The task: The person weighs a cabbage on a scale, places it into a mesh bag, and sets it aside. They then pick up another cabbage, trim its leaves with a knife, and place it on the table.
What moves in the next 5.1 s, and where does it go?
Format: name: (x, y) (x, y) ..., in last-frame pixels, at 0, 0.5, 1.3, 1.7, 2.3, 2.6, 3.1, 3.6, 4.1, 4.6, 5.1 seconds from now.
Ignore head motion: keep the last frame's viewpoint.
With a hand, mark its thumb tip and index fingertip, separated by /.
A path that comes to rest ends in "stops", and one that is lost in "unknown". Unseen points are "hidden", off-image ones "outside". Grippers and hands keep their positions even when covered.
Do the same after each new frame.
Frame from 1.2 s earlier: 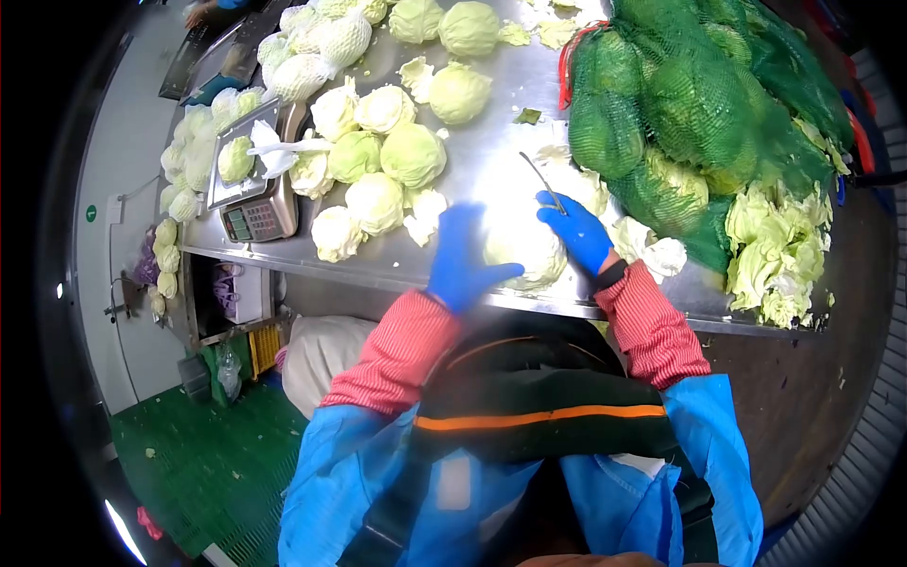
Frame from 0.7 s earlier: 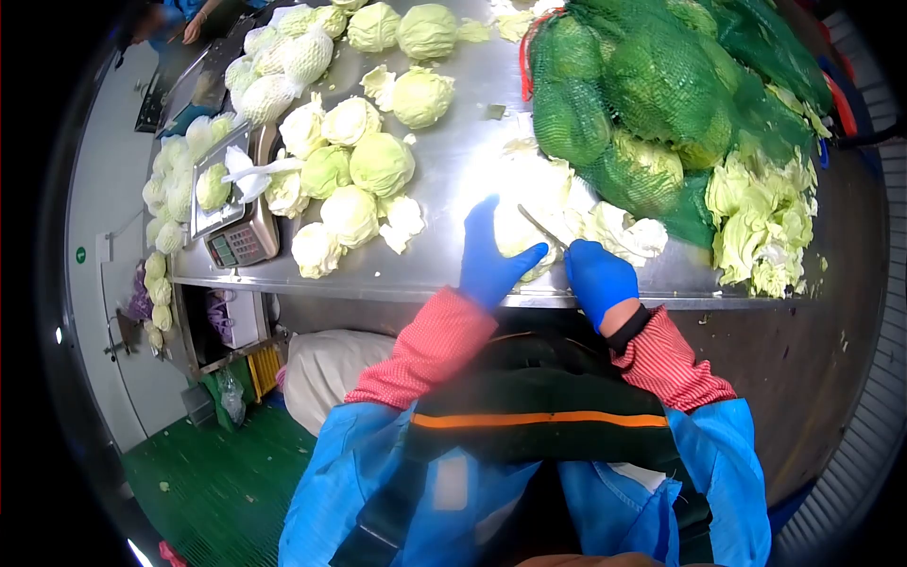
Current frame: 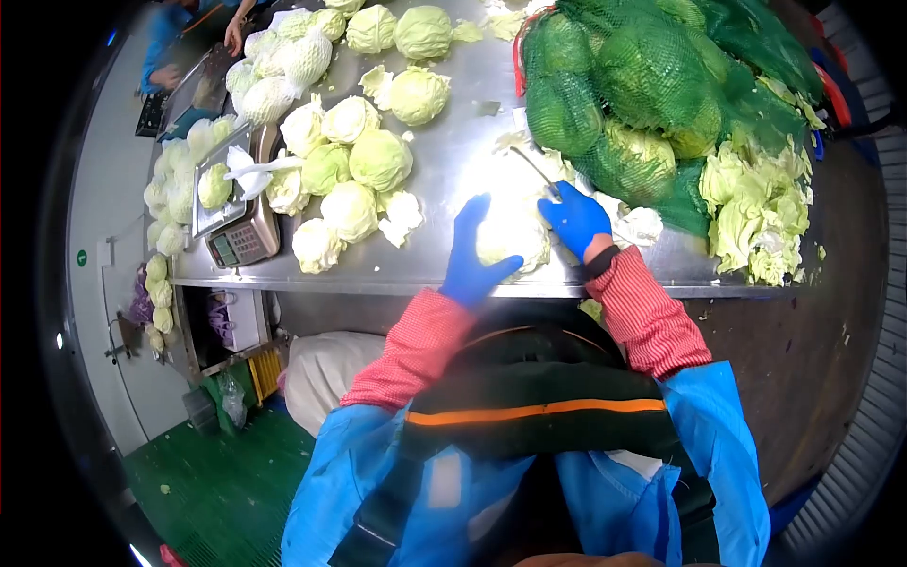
large pale cabbage: (512, 228) (473, 242) (505, 217) (506, 219) (510, 221) (502, 221) (502, 233) (458, 230) (474, 210) (490, 217) (496, 203)
small knife: (539, 173) (535, 191) (528, 220) (529, 220) (531, 220) (532, 220) (537, 204) (542, 190) (517, 151) (504, 160) (509, 168)
left hand: (516, 256)/(483, 201) (464, 237)/(445, 206) (520, 230)/(474, 185) (518, 231)/(475, 184) (520, 237)/(480, 191) (516, 234)/(472, 187) (512, 253)/(476, 200) (425, 217)/(442, 196) (430, 194)/(464, 177) (459, 192)/(480, 177) (463, 189)/(472, 175)
right hand: (541, 206)/(557, 190) (564, 209)/(579, 191) (554, 242)/(554, 241) (552, 207)/(559, 208) (558, 211)/(563, 212) (547, 242)/(553, 246) (531, 211)/(546, 194) (551, 212)/(561, 197) (512, 201)/(521, 189) (517, 214)/(523, 190) (522, 207)/(549, 166)

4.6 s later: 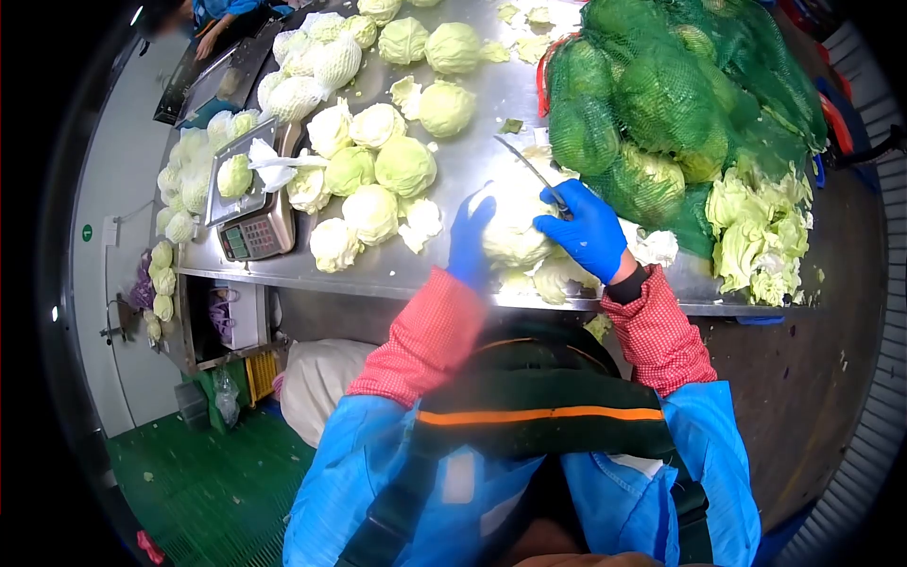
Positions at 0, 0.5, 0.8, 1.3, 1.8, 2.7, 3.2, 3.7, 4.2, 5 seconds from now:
large pale cabbage: (516, 224) (521, 212) (519, 222) (524, 219) (528, 222) (506, 207) (528, 205) (503, 221) (514, 225) (540, 229)
small knife: (533, 172) (536, 180) (537, 184) (582, 196) (576, 190) (572, 186) (580, 174) (629, 164) (537, 207) hidden
pale green cabbage leaf: hidden hidden hidden hidden hidden (560, 199) (572, 202) (584, 205) stops
left hand: (489, 199)/(507, 188) (491, 197)/(498, 185) (509, 209)/(492, 193) (500, 207)/(504, 204) (504, 209)/(518, 208) (462, 198)/(502, 182) (464, 182)/(516, 173) (465, 214)/(493, 183) (523, 256)/(493, 192) (541, 246)/(502, 198)
right hand: (542, 222)/(548, 201) (547, 216)/(572, 181) (535, 224)/(556, 205) (561, 227)/(570, 221) (559, 237)/(565, 211) (553, 235)/(577, 197) (566, 227)/(563, 201) (596, 201)/(598, 196) (537, 241)/(543, 219) (576, 216)/(582, 219)

